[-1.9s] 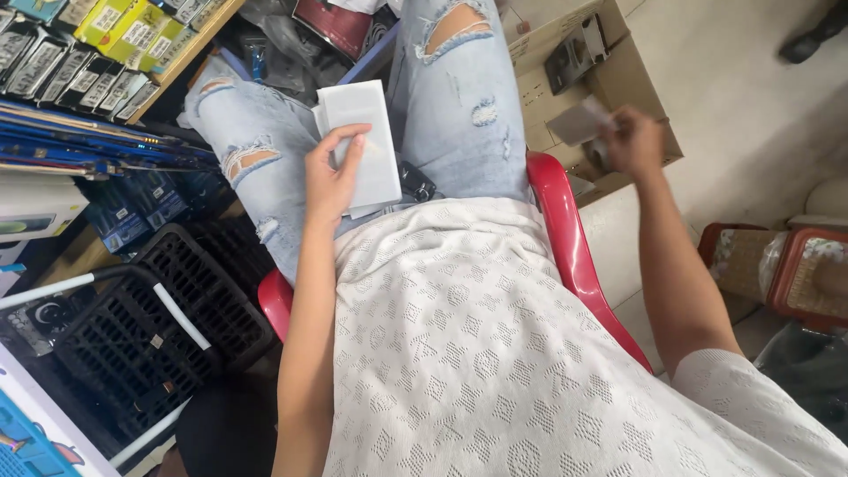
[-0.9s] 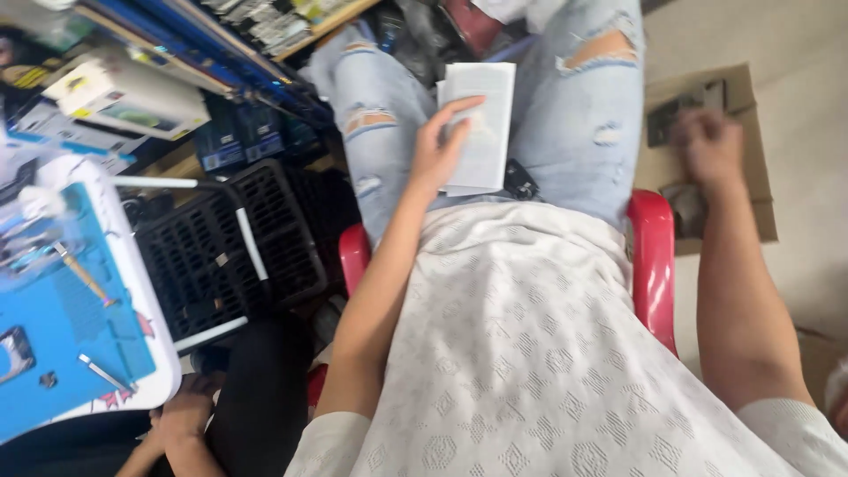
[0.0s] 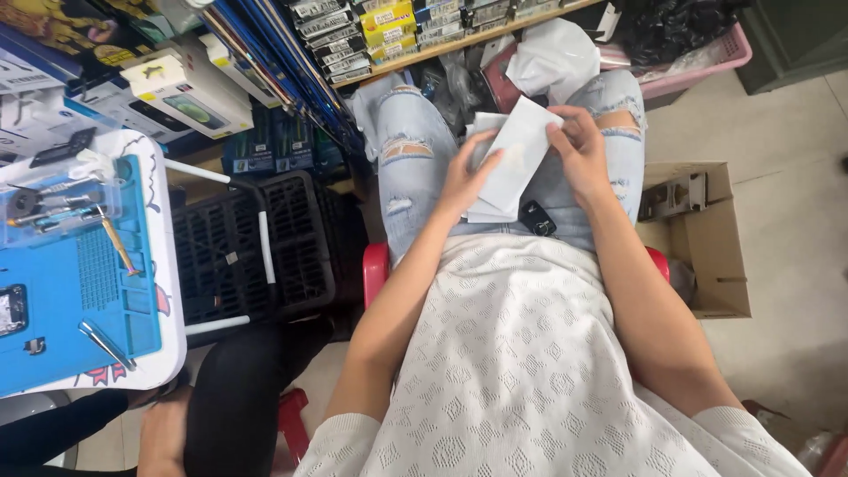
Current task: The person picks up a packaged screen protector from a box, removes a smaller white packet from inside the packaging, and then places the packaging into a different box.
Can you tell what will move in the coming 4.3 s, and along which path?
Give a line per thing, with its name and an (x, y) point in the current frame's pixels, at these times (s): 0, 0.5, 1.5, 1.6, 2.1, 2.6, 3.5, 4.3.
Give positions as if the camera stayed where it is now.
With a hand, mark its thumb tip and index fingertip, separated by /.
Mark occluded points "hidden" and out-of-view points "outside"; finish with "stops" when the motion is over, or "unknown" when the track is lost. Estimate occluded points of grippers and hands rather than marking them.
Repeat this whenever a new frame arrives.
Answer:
white paper sleeve: (517, 154) (516, 170) (500, 158) (502, 160) (490, 152) (502, 161) stops
black screen protector with gold print: hidden (547, 130) (547, 124) (546, 124) (528, 108) (542, 117) (546, 130) (545, 124)
left hand: (503, 151)/(499, 132) (524, 162)/(521, 164) (501, 149)/(506, 151) (502, 153)/(507, 152) (489, 138)/(495, 144) (506, 147)/(508, 157) (504, 158)/(511, 155) (501, 157)/(506, 153)
right hand: (549, 125)/(548, 111) (544, 131)/(540, 138) (573, 109)/(566, 105) (572, 107)/(569, 101) (509, 155)/(489, 138) (571, 110)/(568, 79) (572, 108)/(577, 76) (568, 111)/(587, 73)

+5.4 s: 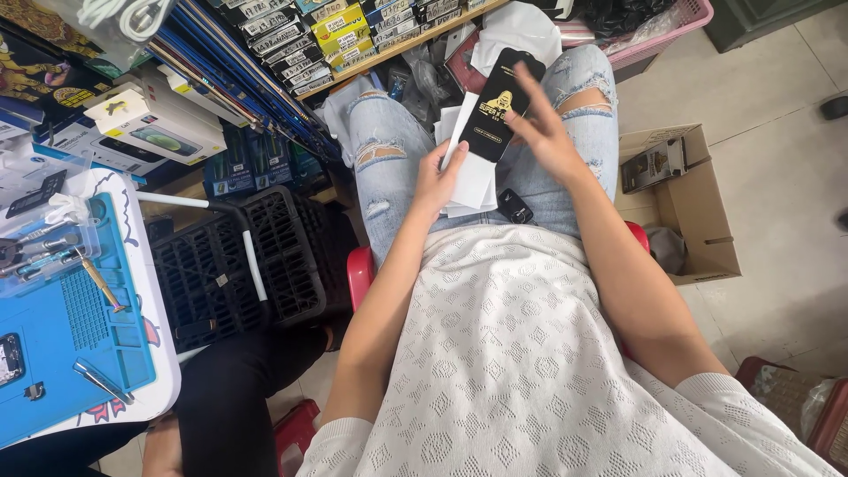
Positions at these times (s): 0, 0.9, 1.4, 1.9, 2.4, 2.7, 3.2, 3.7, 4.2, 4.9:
white paper sleeve: (470, 155) (471, 155) (475, 166) stops
black screen protector with gold print: (501, 105) (502, 102) (500, 104) (530, 78) (515, 89) (548, 70) (539, 72) (527, 75) (536, 72) (499, 100)
right hand: (508, 111)/(517, 66) (510, 110)/(510, 108) (508, 111)/(524, 123) (527, 97)/(542, 98) (513, 107)/(527, 107) (546, 85)/(567, 108) (536, 90)/(542, 85) (526, 95)/(530, 87) (533, 92)/(536, 82) (508, 109)/(505, 112)

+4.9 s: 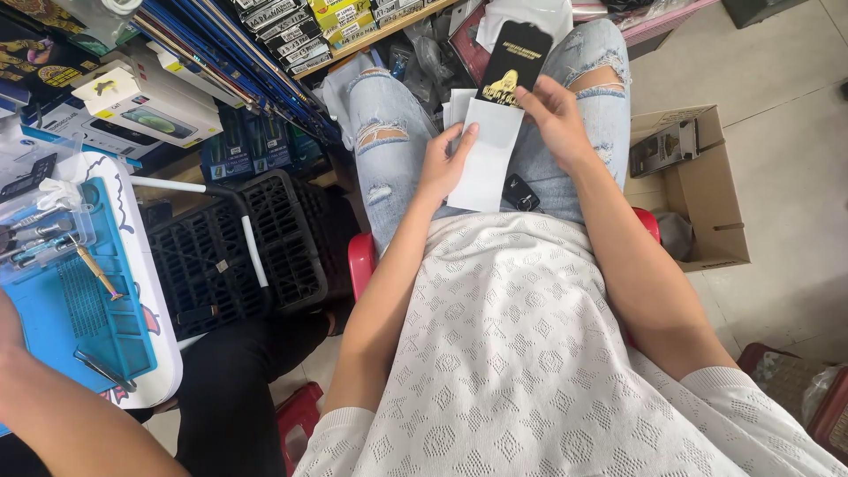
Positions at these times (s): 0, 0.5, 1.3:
right hand: (517, 90)/(514, 93) (518, 94)/(555, 35) (499, 111)/(502, 93)

